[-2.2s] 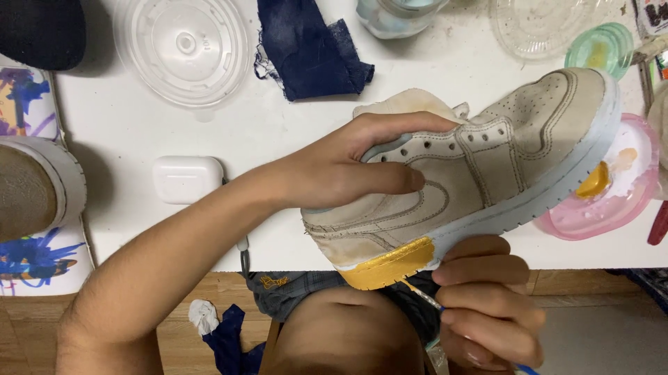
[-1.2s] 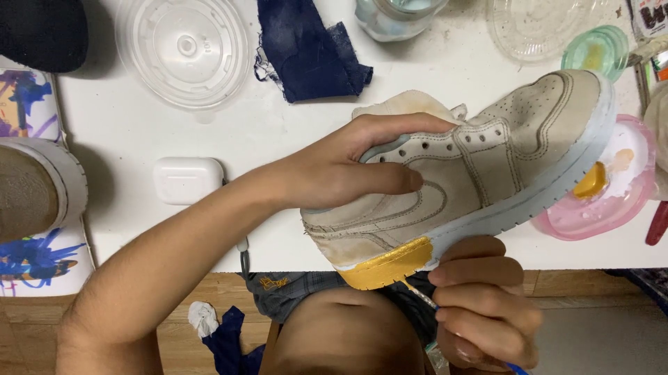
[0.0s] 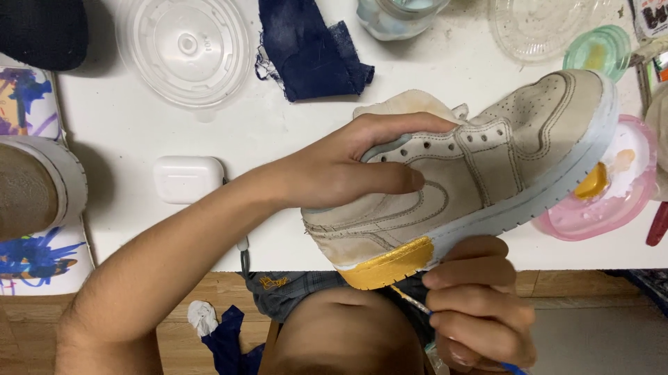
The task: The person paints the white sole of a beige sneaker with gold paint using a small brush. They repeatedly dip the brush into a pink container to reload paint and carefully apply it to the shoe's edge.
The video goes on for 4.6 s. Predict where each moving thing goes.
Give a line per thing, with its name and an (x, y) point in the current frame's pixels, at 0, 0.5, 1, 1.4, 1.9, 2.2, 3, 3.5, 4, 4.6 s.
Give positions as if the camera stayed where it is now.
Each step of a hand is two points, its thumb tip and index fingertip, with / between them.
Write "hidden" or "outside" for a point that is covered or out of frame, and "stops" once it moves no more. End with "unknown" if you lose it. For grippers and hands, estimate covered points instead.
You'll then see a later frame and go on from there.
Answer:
beige sneaker: (464, 182) (464, 182) (465, 182) (464, 182) (463, 183) (464, 183) (442, 184) (459, 180) stops
small blue paintbrush: (455, 328) (459, 327) (459, 326) (479, 322) (475, 324) (480, 326) outside (665, 230) (503, 322) (479, 320)
left hand: (415, 180)/(457, 135) (415, 181)/(456, 135) (417, 180)/(458, 135) (416, 180)/(456, 133) (415, 180)/(456, 136) (414, 181)/(456, 135) (394, 181)/(428, 131) (407, 176)/(453, 131) stops
right hand: (455, 344)/(438, 318) (459, 345)/(441, 318) (464, 342)/(449, 317) (489, 350)/(465, 314) (493, 358)/(470, 317) (494, 352)/(469, 318) (667, 216)/(628, 205) outside/(639, 219) (519, 340)/(489, 323) (498, 343)/(470, 312)

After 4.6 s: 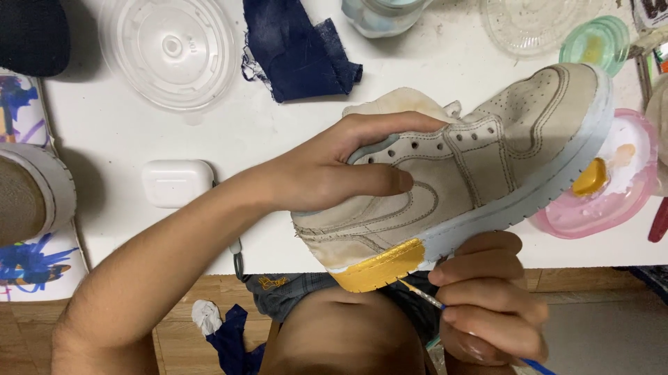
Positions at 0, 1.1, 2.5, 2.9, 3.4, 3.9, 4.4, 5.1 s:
small blue paintbrush: (474, 326) (468, 326) (483, 326) (479, 327) (492, 328) (491, 328) (494, 326) outside
left hand: (405, 179)/(447, 131) (404, 180)/(448, 132) (406, 180)/(447, 132) (405, 180)/(446, 133) (405, 181)/(447, 133) (406, 180)/(445, 133) (405, 182)/(446, 132) (389, 180)/(430, 128)
right hand: (492, 351)/(465, 317) (481, 348)/(461, 316) (494, 350)/(470, 312) (493, 349)/(468, 313) (495, 351)/(471, 317) (497, 353)/(472, 313) (510, 353)/(485, 311) (663, 203)/(630, 191)

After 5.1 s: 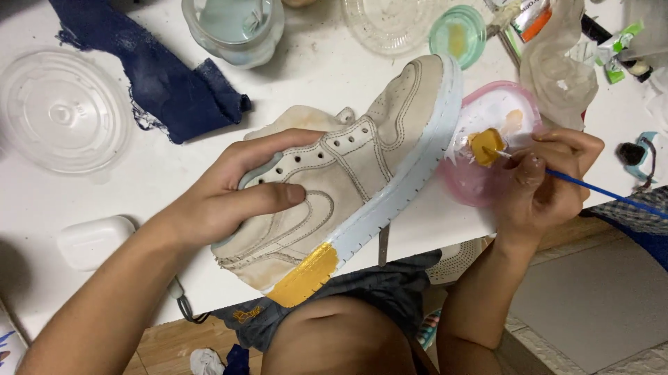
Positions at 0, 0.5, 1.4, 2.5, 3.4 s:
small blue paintbrush: (577, 182) (563, 174) (407, 291) (421, 293) (425, 300)
right hand: (536, 161)/(518, 155) (554, 160)/(537, 157) (409, 313)/(393, 279) (397, 306)/(391, 278) (403, 302)/(391, 282)

